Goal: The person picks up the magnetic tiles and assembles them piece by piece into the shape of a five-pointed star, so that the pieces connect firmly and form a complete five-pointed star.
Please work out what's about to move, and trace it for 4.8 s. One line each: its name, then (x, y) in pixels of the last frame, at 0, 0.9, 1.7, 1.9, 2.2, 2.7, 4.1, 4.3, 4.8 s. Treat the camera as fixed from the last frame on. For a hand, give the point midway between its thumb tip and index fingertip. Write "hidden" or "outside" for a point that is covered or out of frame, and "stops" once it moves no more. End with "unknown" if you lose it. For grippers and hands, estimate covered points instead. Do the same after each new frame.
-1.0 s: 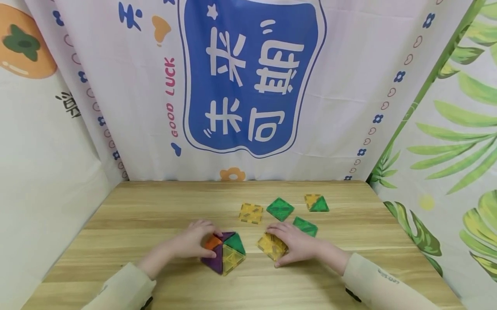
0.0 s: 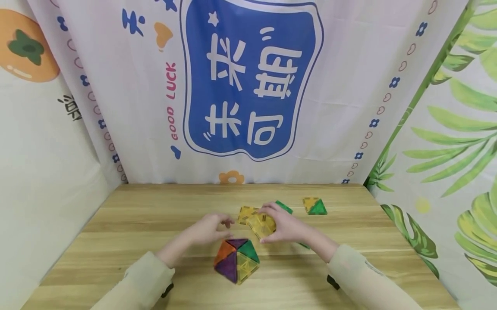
yellow magnetic tile pair: (261, 225) (239, 229) (236, 230) (236, 231) (234, 232) (233, 232) (224, 244) (224, 247) (227, 252)
left hand: (228, 229) (223, 219) (221, 223) (219, 226) (218, 230) (222, 222) (209, 241) stops
right hand: (252, 226) (231, 226) (236, 221) (235, 223) (234, 225) (244, 216) (250, 210) (250, 206) (251, 198)

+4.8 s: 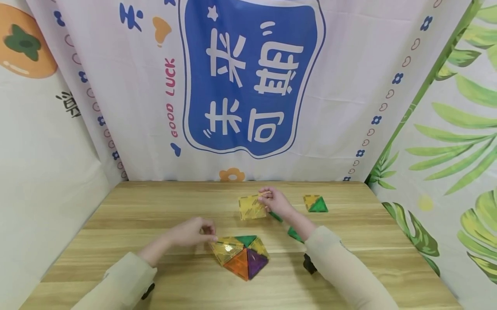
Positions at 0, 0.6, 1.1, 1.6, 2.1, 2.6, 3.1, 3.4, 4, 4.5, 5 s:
yellow magnetic tile pair: (227, 250) (225, 250) (225, 250) (225, 250) (222, 252) (220, 256) (222, 265) (230, 268) (234, 270) stops
yellow magnetic tile pair: (252, 207) (250, 219) (246, 224) (244, 230) (240, 229) (233, 231) (227, 238) (228, 242) (230, 246) stops
green magnetic tile pair: (296, 234) (296, 234) (296, 234) (296, 234) (296, 234) (296, 234) (300, 232) (300, 232) (300, 233) (291, 223) (269, 221)
left hand: (210, 238) (233, 208) (233, 215) (232, 221) (229, 221) (220, 225) (212, 232) (213, 238) (216, 241) (217, 241) (234, 214)
right hand: (252, 195) (245, 203) (242, 210) (240, 218) (260, 211) (283, 217) (296, 227) (297, 230) (299, 227) (289, 213) (266, 204)

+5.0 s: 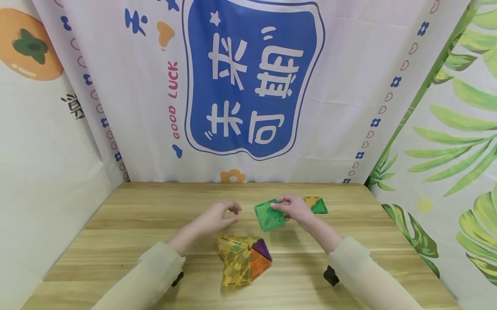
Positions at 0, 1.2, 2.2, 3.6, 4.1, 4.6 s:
multicolored five-triangle magnetic base: (251, 257) (251, 257) (250, 255) (249, 245) (251, 245) (254, 245)
yellow magnetic tile pair: (238, 270) (238, 270) (237, 271) (253, 263) (264, 261) (267, 259)
yellow magnetic tile pair: (232, 248) (232, 248) (229, 249) (231, 257) (238, 262) (242, 262)
green magnetic tile pair: (270, 215) (250, 227) (247, 230) (233, 232) (232, 242) (234, 243)
left hand: (235, 215) (234, 220) (231, 223) (221, 231) (219, 239) (221, 240)
right hand: (266, 205) (246, 214) (268, 206) (280, 209) (285, 211) (282, 205)

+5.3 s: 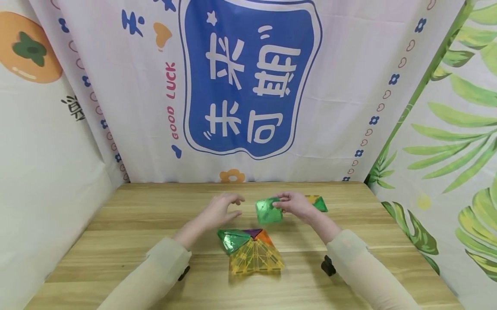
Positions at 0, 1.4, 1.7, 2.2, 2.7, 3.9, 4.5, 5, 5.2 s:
yellow magnetic tile pair: (268, 257) (268, 257) (268, 257) (268, 256) (268, 256) (272, 244) (272, 239) stops
yellow magnetic tile pair: (243, 260) (243, 260) (243, 260) (243, 260) (243, 259) (262, 264) (268, 260) stops
green magnetic tile pair: (235, 240) (235, 240) (235, 240) (232, 242) (232, 242) (238, 261) stops
green magnetic tile pair: (269, 211) (251, 220) (251, 221) (249, 224) (247, 224) (235, 239) stops
yellow and green magnetic tile pair: (317, 202) (317, 202) (317, 202) (317, 202) (317, 202) (313, 202) (306, 197) (281, 206) (274, 208)
left hand: (237, 207) (236, 215) (236, 218) (236, 220) (237, 218) (222, 236) (222, 235) (235, 216) (242, 212)
right hand: (266, 201) (251, 212) (249, 214) (257, 210) (288, 199) (304, 201) (297, 197) (273, 208) (268, 213)

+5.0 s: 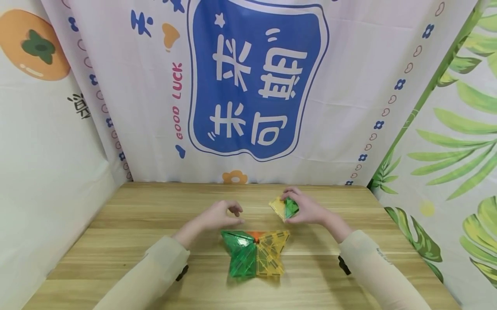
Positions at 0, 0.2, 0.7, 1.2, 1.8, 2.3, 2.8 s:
yellow and green magnetic tile pair: (284, 208) (278, 210) (267, 215) (260, 215) (258, 222) stops
left hand: (237, 217) (244, 214) (249, 211) (244, 211) (241, 219) (241, 225) (228, 224)
right hand: (276, 211) (270, 215) (259, 218) (257, 203) (254, 213) (252, 218) (268, 218)

